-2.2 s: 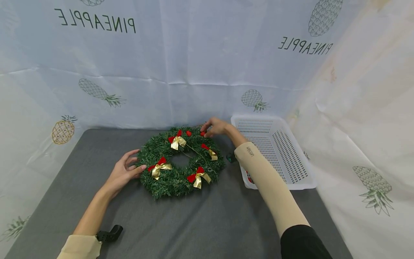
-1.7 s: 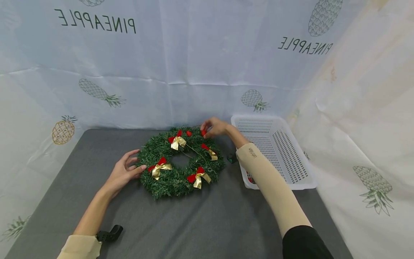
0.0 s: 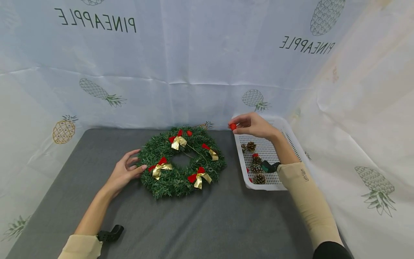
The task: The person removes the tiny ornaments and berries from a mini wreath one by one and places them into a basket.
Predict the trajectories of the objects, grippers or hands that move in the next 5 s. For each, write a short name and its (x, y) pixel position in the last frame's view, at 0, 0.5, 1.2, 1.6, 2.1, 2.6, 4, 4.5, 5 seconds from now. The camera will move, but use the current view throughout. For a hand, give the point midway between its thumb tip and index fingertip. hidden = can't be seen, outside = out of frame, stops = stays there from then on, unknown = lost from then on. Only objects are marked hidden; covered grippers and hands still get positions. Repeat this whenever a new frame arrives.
small red ornament: (233, 127) (248, 128) (260, 134) (260, 139) (258, 143) (255, 148) (250, 155) (247, 160) (247, 160)
right hand: (232, 129) (247, 130) (260, 137) (261, 142) (258, 146) (255, 151) (250, 159) (250, 157) (250, 148)

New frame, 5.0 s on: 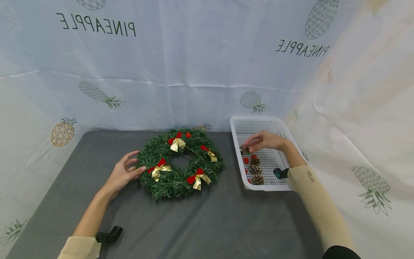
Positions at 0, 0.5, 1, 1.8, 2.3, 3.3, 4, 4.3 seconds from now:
small red ornament: (188, 135) (188, 135) (188, 135) (188, 135) (188, 135) (188, 134) (189, 129) (189, 124)
right hand: (248, 149) (244, 138) (228, 129) (199, 129) (189, 130) (186, 135) (187, 130) (187, 125)

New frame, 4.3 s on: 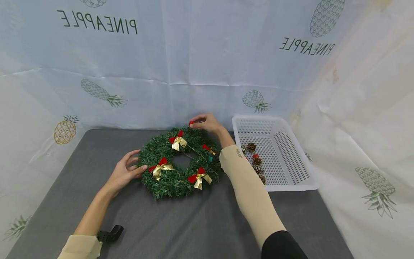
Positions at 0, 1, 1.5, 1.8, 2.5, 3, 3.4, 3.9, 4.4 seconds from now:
small red ornament: (191, 123) (220, 111) (234, 112) (240, 116) (254, 128) (259, 137) (261, 143) (261, 148) (261, 150)
right hand: (189, 124) (219, 112) (234, 113) (240, 116) (254, 128) (260, 139) (262, 144) (263, 149) (262, 151)

